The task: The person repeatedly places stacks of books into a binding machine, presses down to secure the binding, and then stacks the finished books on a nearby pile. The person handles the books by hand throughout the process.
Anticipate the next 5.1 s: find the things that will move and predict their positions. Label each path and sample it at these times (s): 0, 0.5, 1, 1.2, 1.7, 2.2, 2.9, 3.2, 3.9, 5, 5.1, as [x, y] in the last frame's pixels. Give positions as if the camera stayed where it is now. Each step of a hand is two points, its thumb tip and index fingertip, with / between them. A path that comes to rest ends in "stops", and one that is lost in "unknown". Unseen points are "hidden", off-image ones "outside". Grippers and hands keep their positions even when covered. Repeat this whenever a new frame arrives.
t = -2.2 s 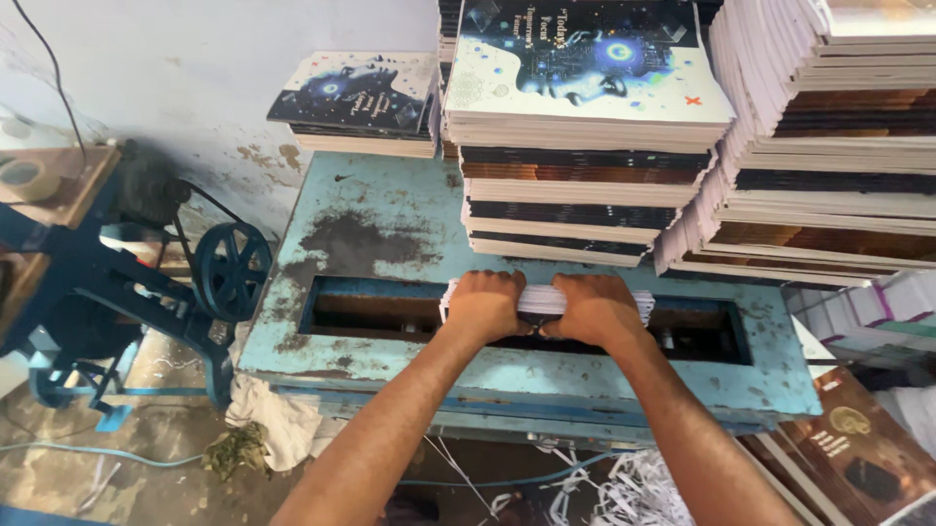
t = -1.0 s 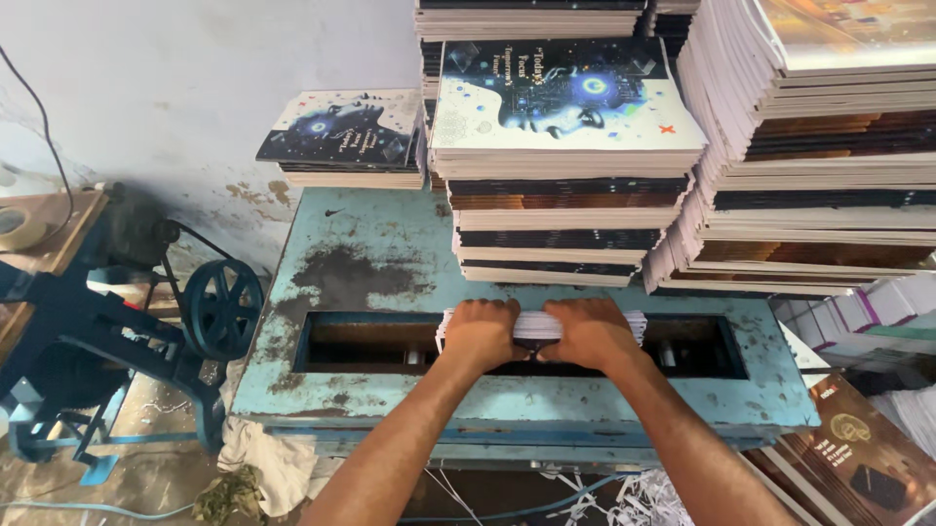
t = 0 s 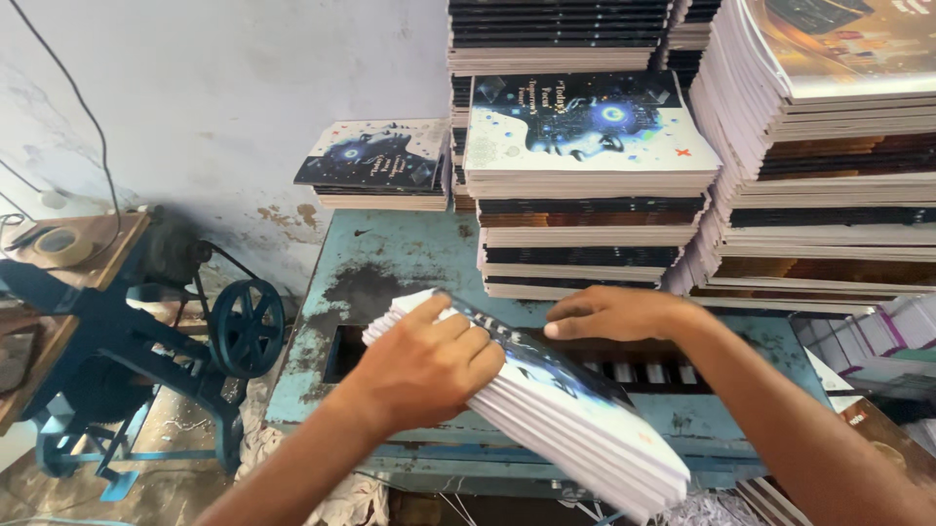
bundle of blue-and-white notebooks: [534, 402] [496, 372] [467, 210] [503, 125] [573, 90] [591, 112] [595, 123] stops
bundle of blue-and-white notebooks: [376, 158] [376, 158] [376, 158] [376, 158] [376, 158] [376, 158] [376, 158] [376, 158] [357, 150] [357, 158] [356, 165]
left hand: [480, 369]/[478, 359] [424, 349]/[450, 331] [351, 211]/[390, 202] [254, 155]/[382, 153] [474, 60]/[488, 58] [504, 75]/[515, 79] [495, 65]/[469, 100] [390, 87]/[381, 104] [341, 179]/[323, 156] [336, 186]/[332, 200] [333, 194]/[332, 206]
right hand: [555, 332]/[555, 318] [556, 334]/[520, 344] [581, 206]/[539, 208] [593, 137]/[564, 126] [573, 99]/[570, 103] [571, 113]/[573, 138] [602, 139]/[575, 196] [454, 257]/[460, 264] [435, 185]/[432, 199] [451, 202]/[455, 208] [450, 203]/[457, 212]

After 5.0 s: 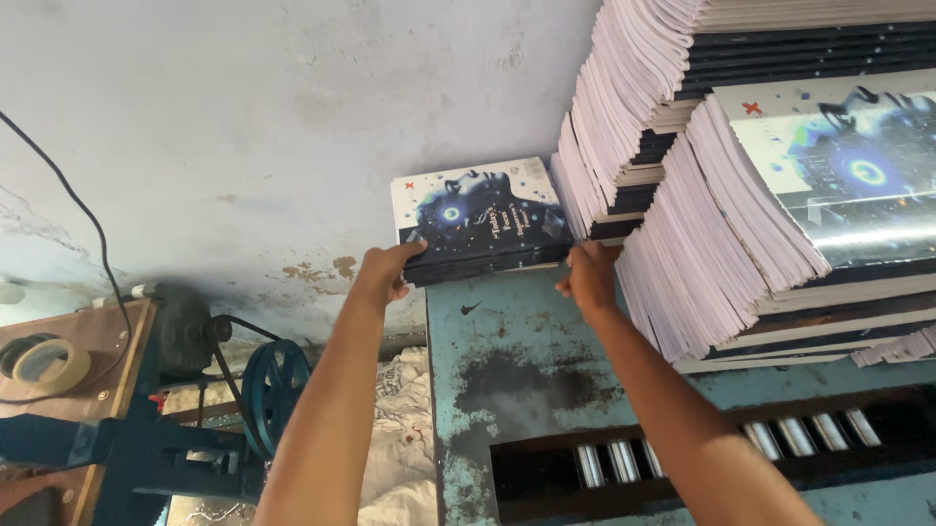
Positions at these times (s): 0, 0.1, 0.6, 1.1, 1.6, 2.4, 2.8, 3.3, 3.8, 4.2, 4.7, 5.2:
bundle of blue-and-white notebooks: [480, 219] [481, 229] [479, 262] [488, 311] [517, 331] [515, 341] [518, 337] [540, 368] [638, 465] [679, 482] [665, 476] [674, 469]
left hand: [422, 244]/[414, 259] [421, 256]/[416, 267] [418, 286]/[422, 294] [429, 356]/[411, 326] [437, 382]/[423, 333] [417, 356]/[382, 290] [491, 347]/[486, 293] [500, 378]/[492, 346] [595, 469]/[604, 453] [615, 470]/[621, 459] [604, 486]/[596, 447] [627, 490]/[611, 449]
right hand: [573, 249]/[571, 252] [575, 251]/[576, 258] [564, 267]/[568, 273] [560, 343]/[552, 300] [590, 352]/[583, 324] [584, 342]/[580, 306] [584, 344]/[576, 309] [602, 373]/[610, 329] [658, 459]/[647, 415] [713, 468]/[689, 398] [723, 490]/[694, 413] [730, 467]/[716, 420]

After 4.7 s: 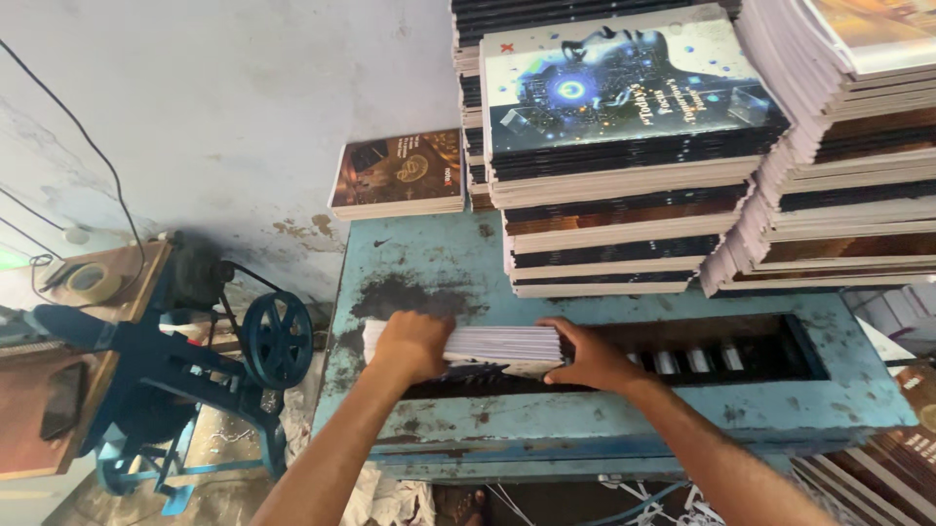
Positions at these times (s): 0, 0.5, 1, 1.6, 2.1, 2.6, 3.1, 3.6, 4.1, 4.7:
bundle of blue-and-white notebooks: [468, 348] [478, 347] [548, 338] [591, 335] [595, 333] [593, 339] stops
left hand: [439, 364]/[442, 337] [461, 372]/[455, 340] [529, 359]/[524, 328] [575, 358]/[569, 326] [575, 358]/[569, 325] [571, 359]/[564, 329] [568, 358]/[564, 329] [569, 360]/[564, 328] [572, 364]/[565, 330] [576, 367]/[565, 328]
right hand: [546, 384]/[540, 325] [560, 369]/[561, 333] [632, 359]/[632, 316] [672, 359]/[669, 325] [714, 439]/[719, 461] [608, 481]/[604, 474] [600, 475]/[593, 459] outside [605, 383]/[585, 367] [596, 373]/[588, 320]

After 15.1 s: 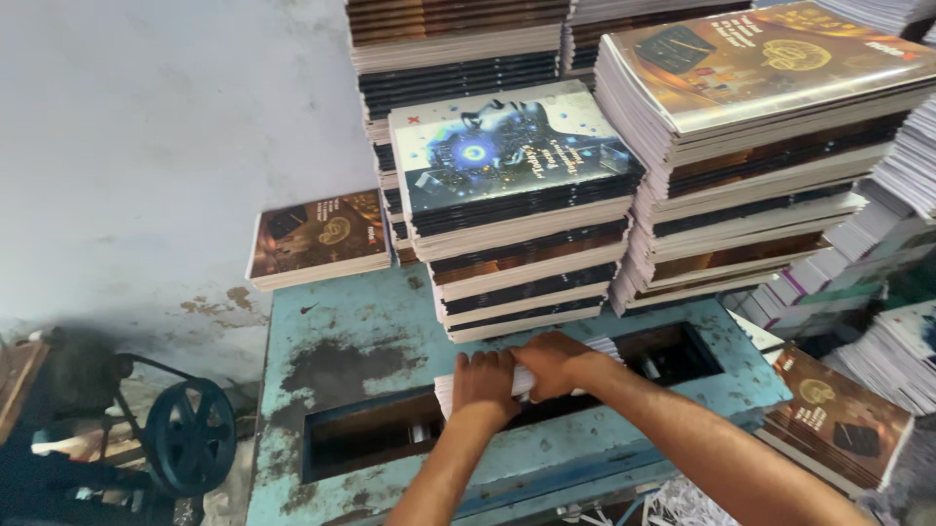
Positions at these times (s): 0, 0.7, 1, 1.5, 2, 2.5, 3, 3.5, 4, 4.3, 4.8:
bundle of blue-and-white notebooks: [525, 376] [496, 347] [516, 348] [497, 289] [527, 98] [515, 122] [521, 136] [504, 138] stops
bundle of brown notebooks: [319, 240] [319, 240] [319, 240] [319, 240] [319, 240] [319, 240] [319, 240] [319, 240] [322, 247] [316, 248] [296, 297]
left hand: [520, 407]/[508, 362] [469, 420]/[438, 383] [477, 402]/[459, 379] [410, 284]/[405, 252] [367, 8]/[374, 49] [398, 110]/[402, 122] [381, 125]/[394, 143] [294, 203]/[301, 213] [277, 270]/[278, 281] [277, 276]/[280, 288] [304, 346]/[316, 355]
right hand: [538, 402]/[520, 368] [544, 372]/[533, 319] [581, 359]/[563, 318] [569, 376]/[544, 312] [559, 131]/[549, 132] [542, 133]/[544, 156] [635, 199]/[693, 151] [467, 267]/[463, 256] [330, 312]/[332, 295] [337, 328]/[350, 320] [341, 304]/[349, 331]

